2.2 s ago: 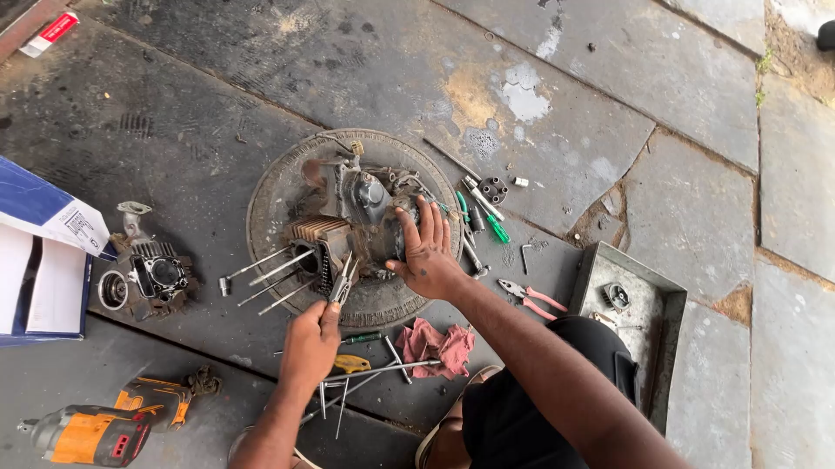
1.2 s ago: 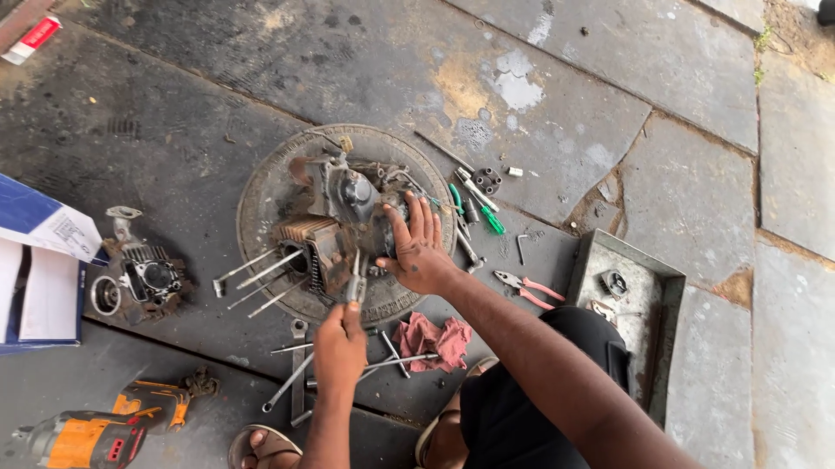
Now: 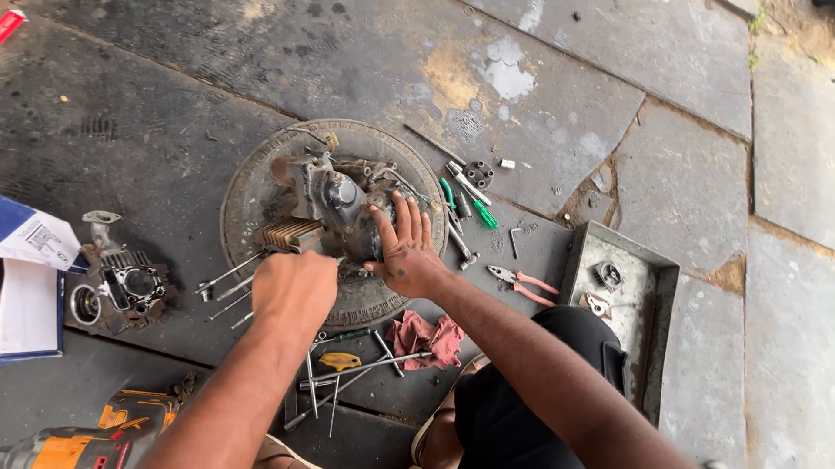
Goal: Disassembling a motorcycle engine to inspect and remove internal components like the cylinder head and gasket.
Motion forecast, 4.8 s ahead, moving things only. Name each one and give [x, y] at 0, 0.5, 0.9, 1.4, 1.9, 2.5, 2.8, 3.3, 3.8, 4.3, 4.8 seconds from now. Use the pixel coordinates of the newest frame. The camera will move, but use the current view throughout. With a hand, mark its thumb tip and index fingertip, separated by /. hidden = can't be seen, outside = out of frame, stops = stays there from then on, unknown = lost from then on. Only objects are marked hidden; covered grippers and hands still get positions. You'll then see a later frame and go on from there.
metal long-nose pliers: [334, 263] [326, 283] [323, 290] [324, 273] [323, 281] [325, 281] [324, 283] [329, 282] [326, 273] [333, 288] [323, 290]
left hand: [320, 273]/[320, 285] [320, 295]/[308, 304] [327, 313]/[322, 325] [316, 287]/[308, 300] [314, 300]/[298, 309] [318, 299]/[309, 305] [315, 302]/[308, 314] [323, 307]/[309, 310] [321, 289]/[312, 298] [314, 319]/[306, 314] [316, 315]/[319, 326]

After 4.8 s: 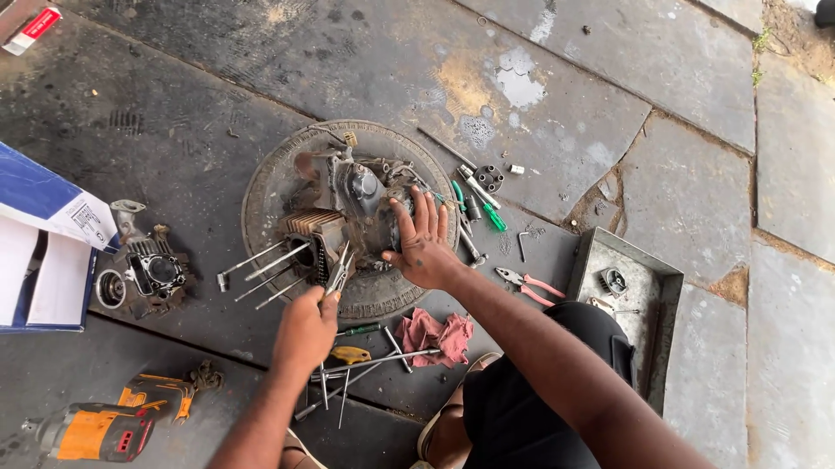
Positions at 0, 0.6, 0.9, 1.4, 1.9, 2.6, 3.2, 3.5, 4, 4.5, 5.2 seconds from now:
metal long-nose pliers: [339, 272] [339, 268] [344, 269] [338, 282] [381, 374] [373, 370] stops
yellow T-handle wrench: [350, 357] [350, 357] [350, 357] [350, 357] [350, 357] [350, 357] [350, 357] [350, 357] [337, 345] [369, 378] [374, 346]
left hand: [332, 297]/[334, 308] [337, 284]/[335, 298] [337, 293]/[324, 301] [335, 304]/[324, 310] [392, 383]/[378, 400] [354, 356]/[348, 364] [328, 373]/[323, 383] [333, 391]/[337, 398] [341, 387]/[339, 390] [340, 354]/[342, 353] [371, 368]/[372, 339]
right hand: [384, 255]/[393, 200] [384, 256]/[393, 201] [384, 251]/[392, 197] [389, 256]/[396, 198] [386, 254]/[372, 214] [376, 270]/[372, 246] [378, 245]/[398, 187] [378, 247]/[397, 189] [376, 253]/[395, 191] [357, 361]/[349, 339] [360, 281]/[351, 292]

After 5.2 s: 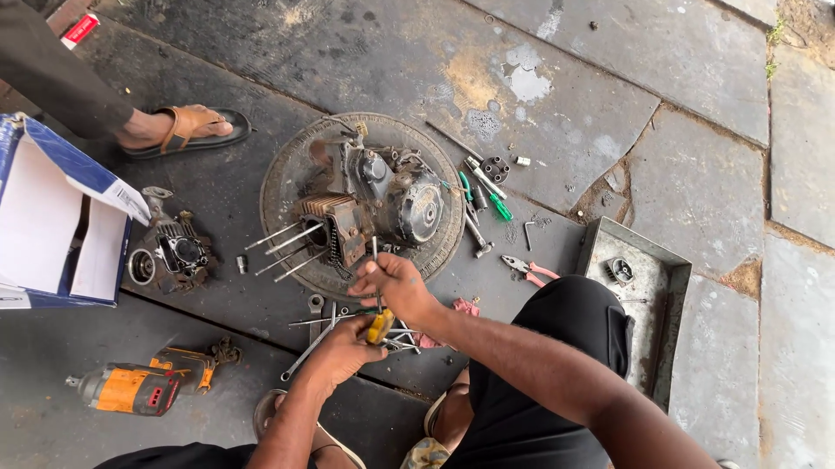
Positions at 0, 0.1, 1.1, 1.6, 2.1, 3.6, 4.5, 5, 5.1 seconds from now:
yellow T-handle wrench: [380, 323] [382, 320] [315, 266] [309, 270] [302, 265] [293, 276] [305, 277] stops
left hand: [379, 348]/[380, 322] [383, 340]/[383, 326] [316, 278]/[303, 259] [314, 273]/[300, 262] [310, 263]/[300, 262] [298, 261]/[302, 255] [294, 261]/[294, 262] [294, 270]/[307, 271] [293, 268]/[305, 271]
right hand: [369, 266]/[360, 277] [379, 256]/[368, 267] [397, 220]/[428, 181] [397, 220]/[427, 180] [398, 220]/[427, 180] [271, 245]/[265, 261] [276, 243]/[261, 259] [277, 262]/[270, 258] [278, 258]/[272, 259]

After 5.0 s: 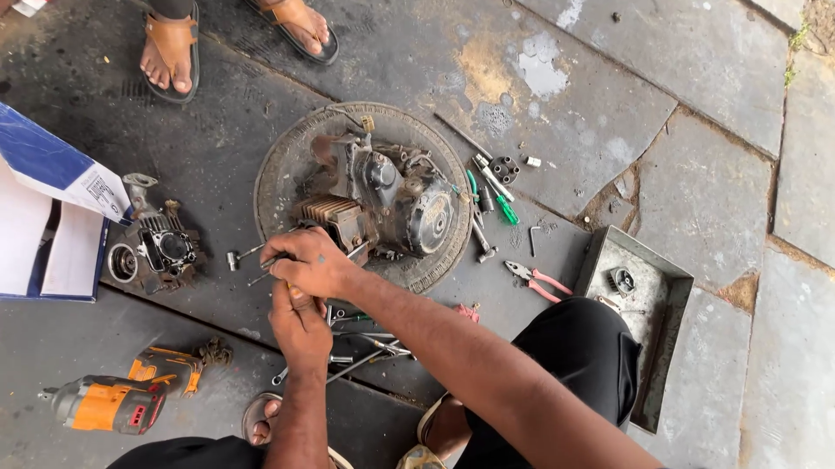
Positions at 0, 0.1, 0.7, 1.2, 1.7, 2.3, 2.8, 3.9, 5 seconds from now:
yellow T-handle wrench: [303, 287] [304, 282] [305, 282] [309, 277] [309, 282] [308, 291] [319, 302] [311, 288] [303, 278]
left hand: [296, 280]/[308, 277] [295, 277]/[306, 277] [282, 274]/[298, 276] [273, 272]/[296, 275] [276, 281]/[302, 278] [285, 275]/[306, 281] [323, 319]/[310, 279] [315, 309]/[298, 275] [312, 292]/[289, 287]
right hand: [276, 269]/[268, 262] [277, 264]/[270, 262] [236, 248]/[264, 264] [242, 232]/[274, 271] [232, 240]/[269, 263] [344, 269]/[329, 283] [335, 260]/[330, 277] [343, 255]/[330, 275] [338, 251]/[333, 270]

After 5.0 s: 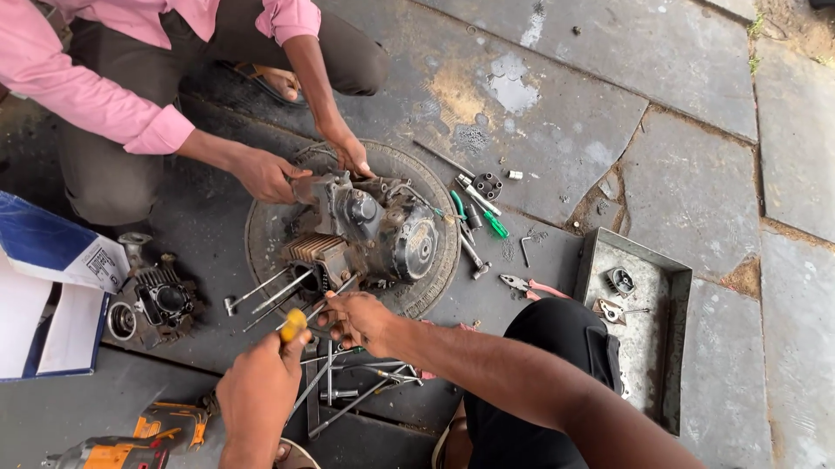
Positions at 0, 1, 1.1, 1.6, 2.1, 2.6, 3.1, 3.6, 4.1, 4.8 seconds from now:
yellow T-handle wrench: [294, 324] [304, 331] [308, 336] [304, 330] [306, 331] [302, 332] [298, 324] [293, 320] [298, 323] [299, 326]
left hand: [301, 338]/[280, 335] [285, 341]/[273, 324] [304, 341]/[283, 323] [285, 324]/[287, 354] [290, 317]/[295, 353] [286, 312]/[287, 346] [297, 322]/[285, 337] [298, 318]/[285, 334] [299, 326]/[286, 331] [284, 323]/[285, 344]

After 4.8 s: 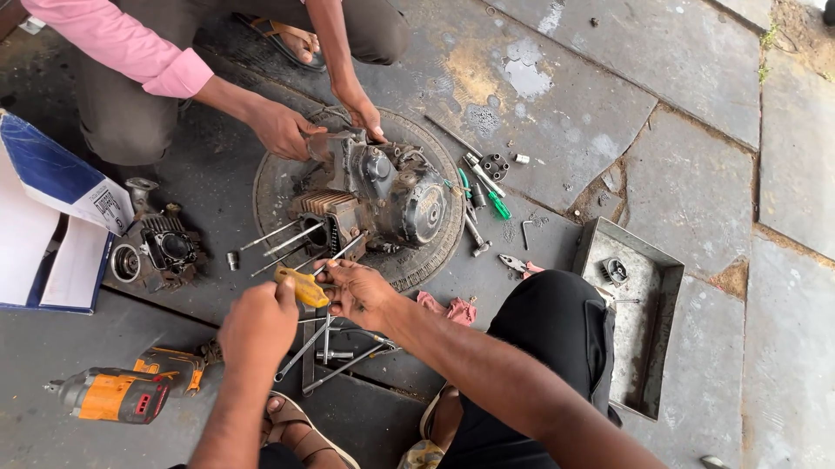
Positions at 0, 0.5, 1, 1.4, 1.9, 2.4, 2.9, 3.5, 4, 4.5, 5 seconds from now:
yellow T-handle wrench: [304, 288] [309, 284] [301, 279] [310, 269] [318, 283] [314, 281] [308, 282] stops
left hand: [291, 282]/[289, 303] [296, 276]/[291, 287] [299, 272]/[289, 293] [318, 284]/[295, 276] [302, 306]/[288, 260] [296, 278]/[288, 288] [301, 276]/[293, 288] [294, 281]/[275, 277] [300, 280]/[289, 293] [307, 274]/[291, 306] [315, 313]/[280, 262]

